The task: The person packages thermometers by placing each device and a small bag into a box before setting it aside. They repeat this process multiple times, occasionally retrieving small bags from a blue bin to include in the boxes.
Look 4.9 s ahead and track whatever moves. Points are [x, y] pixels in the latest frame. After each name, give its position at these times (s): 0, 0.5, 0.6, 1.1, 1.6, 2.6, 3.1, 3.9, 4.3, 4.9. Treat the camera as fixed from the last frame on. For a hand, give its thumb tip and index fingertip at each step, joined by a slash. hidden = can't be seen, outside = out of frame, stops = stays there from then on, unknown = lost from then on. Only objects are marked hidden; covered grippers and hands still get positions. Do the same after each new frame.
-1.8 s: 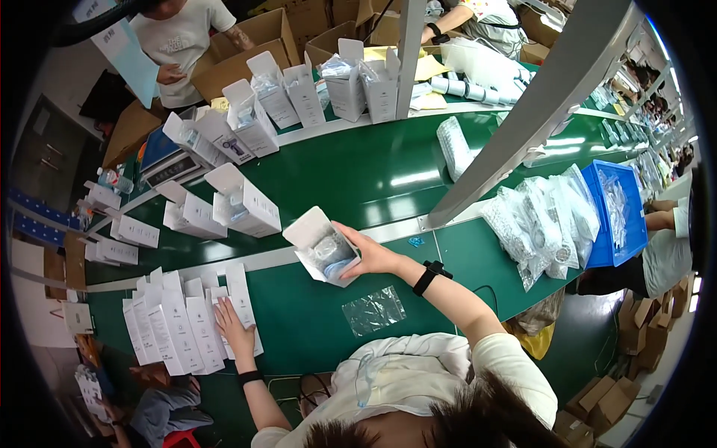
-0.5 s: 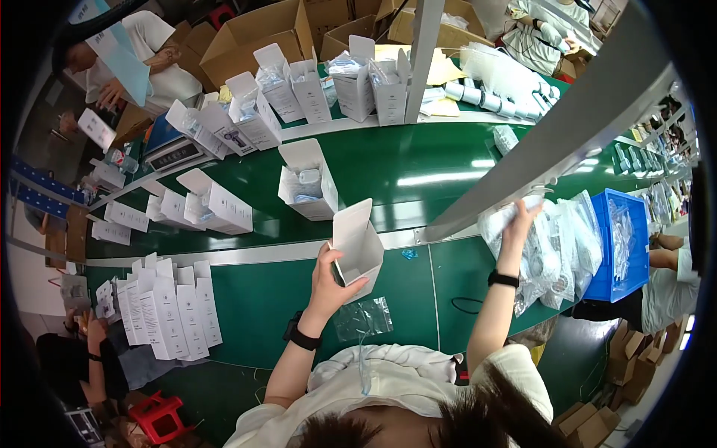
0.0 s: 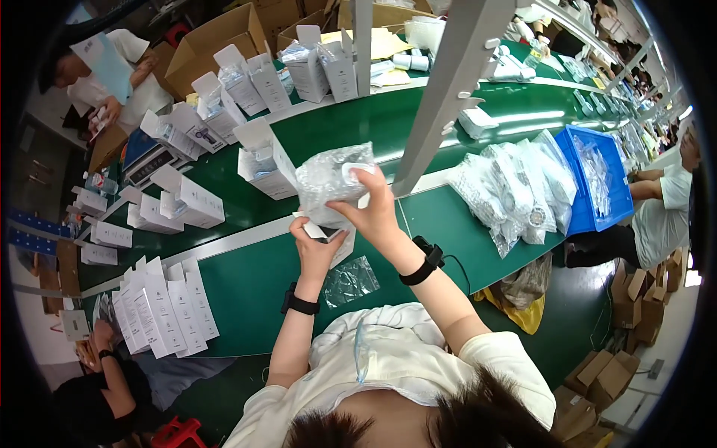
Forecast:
white product box: [330, 237] [308, 226] [300, 231] [313, 233] [324, 230] [328, 220] [332, 219] [320, 229] [336, 142] [249, 166]
white product box: hidden hidden hidden hidden hidden hidden hidden [156, 317] [298, 254] [297, 253]
bubble-wrapped thermometer: [334, 185] [333, 233] [323, 239] [312, 247] [305, 247] hidden hidden hidden hidden hidden
bubble-wrapped thermometer: hidden hidden hidden [399, 116] [399, 116] [399, 116] [399, 116] [399, 116] [399, 116] [393, 131]
small clear accessory bag: hidden hidden hidden [503, 235] [423, 219] [307, 255] [310, 246] [307, 237] [326, 139] hidden
left hand: [349, 236]/[311, 221] [330, 255]/[295, 231] [323, 260]/[287, 239] [316, 258]/[296, 242] [299, 237]/[295, 237] [296, 230]/[293, 230] [298, 232]/[294, 231] [174, 331]/[139, 313] [314, 288]/[283, 254] [301, 258]/[276, 232]
right hand: [331, 206]/[354, 170] [379, 238]/[367, 218] [454, 221]/[457, 209] [492, 247]/[505, 237] [442, 206]/[442, 208] [308, 251]/[304, 242] [325, 263]/[317, 246] [312, 257]/[317, 193] [326, 153]/[355, 111] [389, 128]/[386, 108]

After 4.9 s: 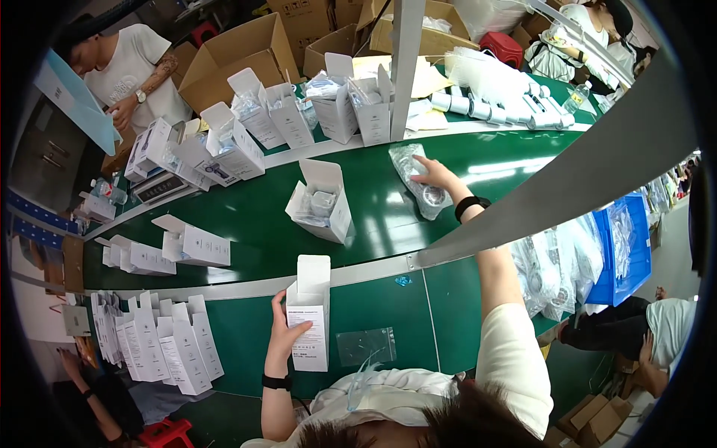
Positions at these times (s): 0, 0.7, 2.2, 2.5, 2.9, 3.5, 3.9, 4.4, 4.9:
white product box: [309, 316] [360, 333] [347, 333] [331, 363] [327, 359] [321, 377] [316, 265] [322, 231] [322, 231]
white product box: hidden hidden hidden hidden hidden hidden [184, 354] [329, 333] [334, 335]
bubble-wrapped thermometer: [420, 181] [520, 258] [350, 317] [340, 341] hidden hidden hidden hidden hidden
small clear accessory bag: hidden hidden [478, 286] [410, 299] [340, 340] [350, 339] [344, 244] hidden hidden
left hand: [313, 323]/[288, 290] [372, 331]/[353, 295] [360, 330]/[322, 319] [343, 330]/[327, 318] [330, 323]/[326, 319] [328, 330]/[318, 325] [200, 361]/[168, 336] [343, 343]/[323, 312] [337, 334]/[323, 301]
right hand: [416, 177]/[415, 153] [547, 258]/[532, 233] [482, 288]/[484, 285] [418, 315]/[425, 300] [356, 359]/[336, 354] [363, 355]/[345, 340] [336, 269]/[372, 200] [382, 268]/[389, 240] [481, 270]/[496, 254]

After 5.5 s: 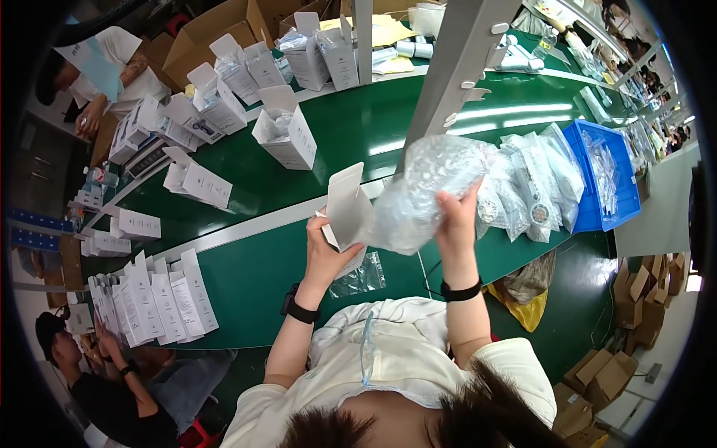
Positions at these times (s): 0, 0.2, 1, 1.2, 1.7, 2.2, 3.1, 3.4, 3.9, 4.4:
white product box: [347, 218] [337, 228] [312, 233] [311, 235] [314, 241] [314, 234] [323, 169] [344, 118] [278, 135] [278, 135]
white product box: hidden hidden hidden hidden [187, 301] [187, 301] [213, 289] [293, 274] [303, 235] [345, 221]
bubble-wrapped thermometer: [426, 193] [363, 178] [326, 239] [324, 242] [317, 251] hidden hidden hidden hidden hidden
bubble-wrapped thermometer: hidden [482, 195] [439, 218] [443, 217] [443, 217] [443, 217] [443, 217] [443, 217] [442, 221] [397, 174]
small clear accessory bag: hidden hidden [481, 193] [477, 187] [444, 180] [300, 267] [311, 175] [341, 113] hidden hidden
left hand: [361, 246]/[330, 217] [366, 241]/[326, 223] [337, 258]/[301, 246] [335, 261]/[298, 249] [312, 259]/[302, 253] [302, 248]/[295, 245] [225, 308]/[203, 285] [295, 291]/[269, 255] [307, 257]/[273, 211] [360, 241]/[325, 213]
right hand: [436, 195]/[467, 151] [347, 203]/[388, 159] [434, 226]/[443, 203] [466, 195]/[475, 183] [460, 185]/[461, 179] [329, 265]/[316, 262] [315, 203]/[328, 146] [340, 137]/[370, 96] [438, 213]/[443, 180] [407, 180]/[447, 152]

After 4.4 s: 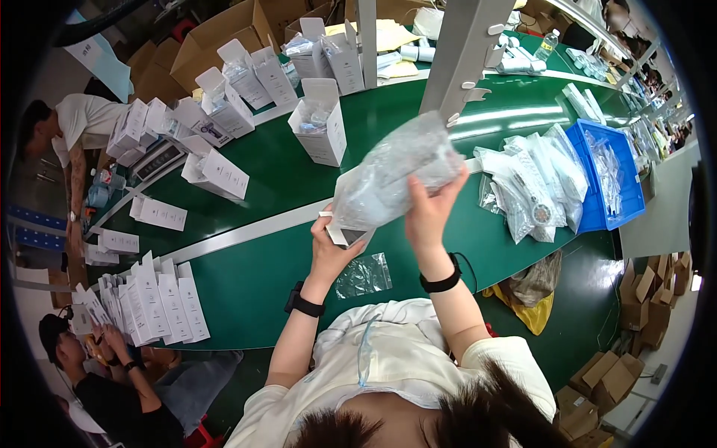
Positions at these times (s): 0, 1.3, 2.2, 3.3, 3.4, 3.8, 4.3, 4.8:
white product box: [350, 222] [325, 236] [322, 244] [356, 114] [348, 118] [329, 122] [286, 141] [286, 141]
stack of flat white boxes: [164, 300] [164, 300] [164, 300] [159, 303] [161, 303] [173, 301] [190, 294] [193, 298]
small clear accessory bag: [490, 195] [341, 236] [345, 246] hidden hidden hidden hidden hidden
left hand: [364, 242]/[330, 214] [315, 242]/[311, 238] [326, 237]/[322, 235] [134, 304]/[144, 301] [141, 300]/[151, 297] [160, 304]/[166, 295] [170, 308]/[180, 297] [135, 335]/[138, 325]
right hand: [409, 180]/[447, 152] [362, 216]/[358, 216] [356, 272]/[339, 250] [382, 113]/[406, 103] [374, 116]/[401, 107] [337, 128]/[370, 111] [314, 209]/[326, 182] [487, 246]/[507, 232]

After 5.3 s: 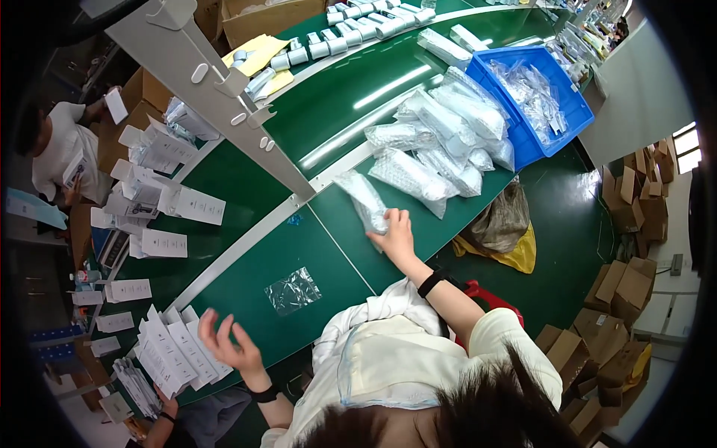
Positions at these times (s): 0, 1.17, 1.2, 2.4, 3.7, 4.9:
white product box: hidden [158, 362] [157, 365] [284, 244] [269, 257] [285, 245]
bubble-wrapped thermometer: [365, 204] [351, 217] stops
bubble-wrapped thermometer: [412, 180] [394, 214] [386, 217] [272, 210] [263, 263] hidden
small clear accessory bag: hidden hidden hidden [398, 198] [317, 213] [255, 272]
left hand: [232, 328]/[227, 320] [175, 355]/[149, 354] [177, 354]/[150, 352] [304, 255]/[269, 253] [256, 267]/[253, 266] [260, 267]/[254, 263]
right hand: [378, 230]/[392, 213] [388, 211]/[388, 181] [384, 216]/[383, 184] [277, 224]/[284, 189] [342, 206]/[328, 176] [297, 273]/[275, 227]

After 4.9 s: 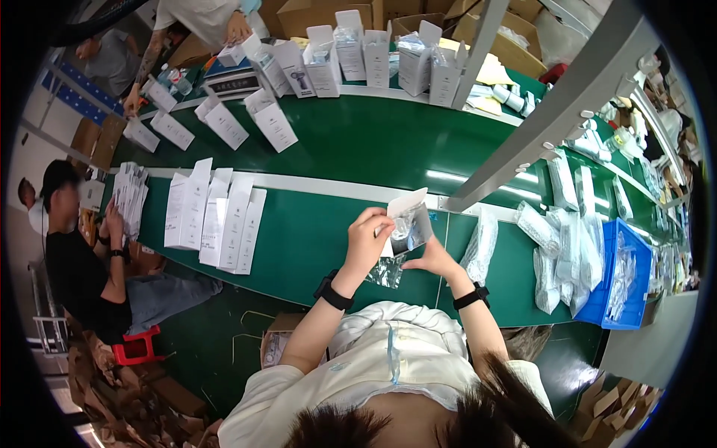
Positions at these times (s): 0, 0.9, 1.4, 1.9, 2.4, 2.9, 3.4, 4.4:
white product box: [408, 226] [435, 133] stops
white product box: hidden [250, 225] [375, 220] [366, 226] stops
bubble-wrapped thermometer: [478, 249] [478, 249] [502, 237] [524, 254] [524, 254] [524, 254] [524, 254] hidden
bunch of small clear accessory bags: hidden hidden [623, 274] [623, 274] [599, 274] [593, 271] [603, 268] [603, 233]
left hand: [385, 226]/[385, 219] [247, 241]/[243, 204] [369, 240]/[378, 209] [616, 267]/[624, 251] [607, 253]/[603, 234] [598, 253]/[587, 240] [607, 254]/[597, 253] [595, 237]/[584, 213]
right hand: [404, 257]/[422, 207] [390, 218]/[392, 197] [478, 269]/[485, 249] [617, 282]/[623, 285] [623, 259]/[626, 264] [605, 262]/[600, 268] [614, 264]/[607, 258] [597, 246]/[586, 230]

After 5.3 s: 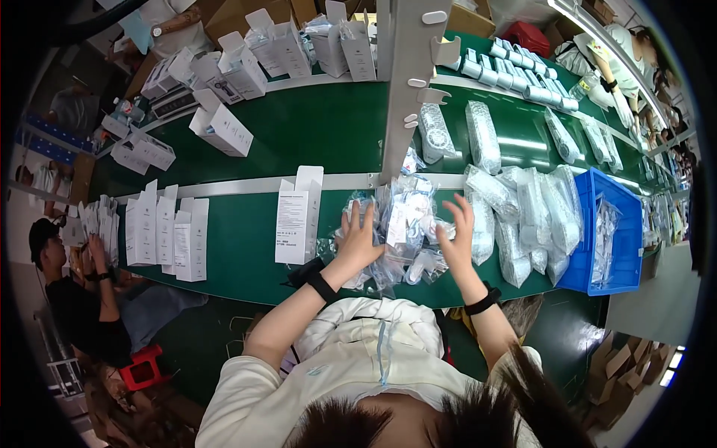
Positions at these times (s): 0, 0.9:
bunch of small clear accessory bags: [398, 233] [382, 234]
left hand: [382, 248]/[372, 208] [302, 212]/[292, 180]
right hand: [437, 224]/[444, 201] [422, 199]/[416, 187]

